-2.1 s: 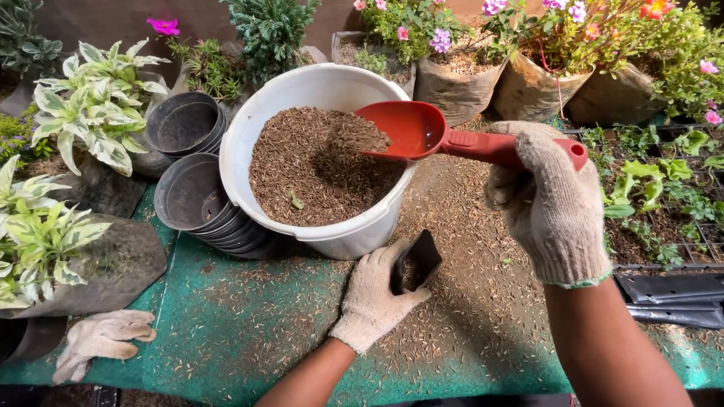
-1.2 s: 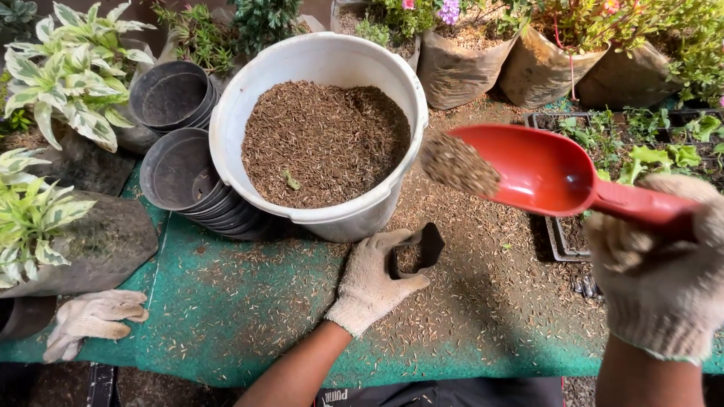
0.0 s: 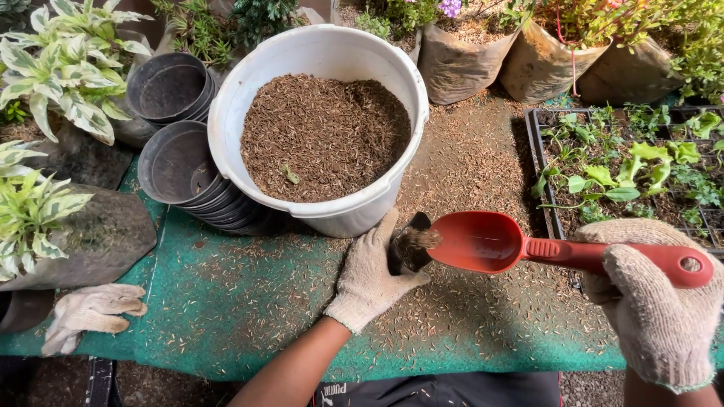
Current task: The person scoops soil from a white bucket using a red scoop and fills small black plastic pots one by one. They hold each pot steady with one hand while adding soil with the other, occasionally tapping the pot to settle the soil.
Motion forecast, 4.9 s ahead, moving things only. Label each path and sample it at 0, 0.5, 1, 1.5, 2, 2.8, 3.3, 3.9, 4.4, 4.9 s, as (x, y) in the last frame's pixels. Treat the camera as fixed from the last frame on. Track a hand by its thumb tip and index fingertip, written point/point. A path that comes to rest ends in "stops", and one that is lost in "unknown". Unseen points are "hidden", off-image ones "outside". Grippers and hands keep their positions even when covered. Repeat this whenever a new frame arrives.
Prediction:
red plastic scoop: (534, 249) (476, 250) (471, 251) (460, 248) (455, 255) (453, 254) (455, 252) (511, 258) (493, 255) (489, 262)
left hand: (428, 281)/(393, 210) (428, 281)/(401, 216) (425, 281)/(396, 212) (428, 279)/(408, 225) (430, 279)/(409, 227) (430, 281)/(410, 218) (430, 274)/(411, 219) (422, 279)/(413, 234) (430, 289)/(411, 224) (423, 272)/(407, 224)
right hand: (608, 254)/(608, 254) (495, 260)/(503, 246) (479, 257)/(493, 253) (458, 259)/(475, 262) (453, 265)/(466, 260) (455, 261)/(473, 258) (464, 258)/(479, 251) (542, 302)/(551, 279) (511, 296)/(524, 270) (513, 303)/(523, 274)

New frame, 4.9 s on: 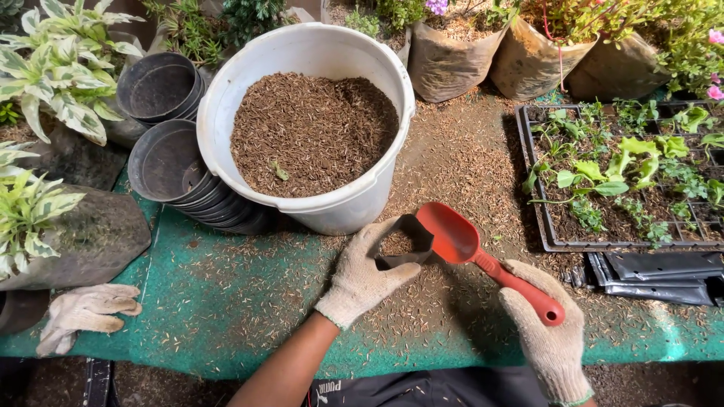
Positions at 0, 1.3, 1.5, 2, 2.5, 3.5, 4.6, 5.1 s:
red plastic scoop: (480, 256) (499, 259) (497, 258) (494, 259) (490, 257) (489, 260) (492, 260) (504, 265)
small black plastic pot: (403, 242) (417, 263) (422, 270) (413, 241) (410, 237) (407, 234) (413, 243) (408, 241)
left hand: (415, 266)/(399, 219) (429, 304)/(398, 226) (421, 322)/(408, 225) (427, 278)/(388, 206) (426, 274)/(396, 215) (424, 279)/(392, 207) (424, 279)/(402, 218) (425, 279)/(409, 211)
right hand: (503, 295)/(513, 267) (517, 303)/(535, 275) (516, 299)/(532, 273) (509, 302)/(527, 276) (517, 298)/(529, 270) (512, 300)/(526, 276) (513, 299)/(527, 275) (552, 310)/(544, 279)

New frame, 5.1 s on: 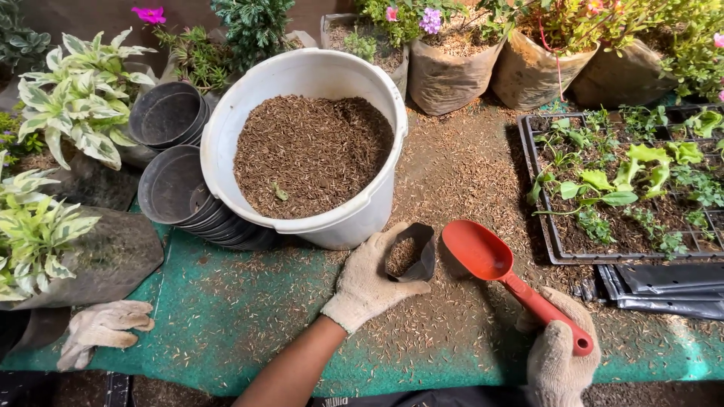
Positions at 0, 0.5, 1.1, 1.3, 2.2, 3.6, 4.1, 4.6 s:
red plastic scoop: (506, 277) (549, 222) (346, 117) (337, 105) (365, 138) (574, 221) (524, 253) (517, 252)
left hand: (427, 291)/(410, 223) (425, 283)/(413, 230) (420, 283)/(410, 251) (419, 282)/(409, 230) (418, 292)/(410, 225) (421, 292)/(403, 219) (422, 293)/(406, 222) (422, 297)/(412, 232)
right hand: (554, 324)/(547, 291) (600, 287)/(602, 256) (369, 151)/(351, 113) (348, 127)/(346, 89) (409, 124)/(396, 141) (691, 231)/(624, 226) (614, 260)/(603, 247) (607, 249)/(602, 242)

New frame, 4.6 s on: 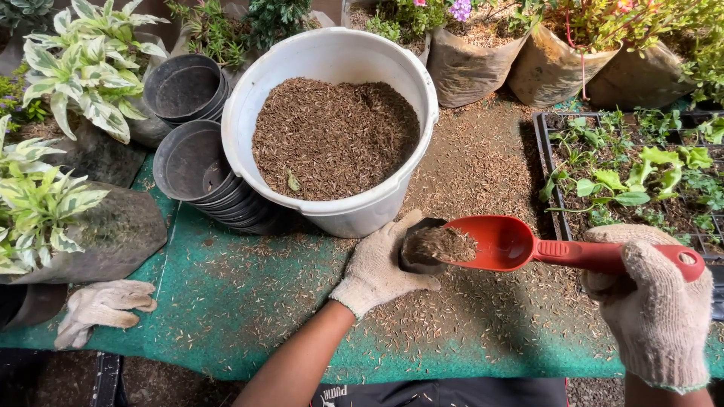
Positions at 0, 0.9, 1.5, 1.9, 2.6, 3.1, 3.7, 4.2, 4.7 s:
red plastic scoop: (537, 250) (552, 252) (498, 249) (485, 255) (533, 254) (510, 297) stops
left hand: (439, 291)/(429, 225) (438, 286)/(420, 214) (432, 279)/(420, 217) (435, 280)/(429, 221) (444, 285)/(428, 225) (449, 289)/(428, 225) (448, 280)/(432, 231) stops
right hand: (632, 250)/(624, 243) (652, 258)/(663, 263) (535, 258)/(536, 233) (508, 258)/(518, 246) (554, 299)/(569, 273) (507, 348)/(524, 321) stops

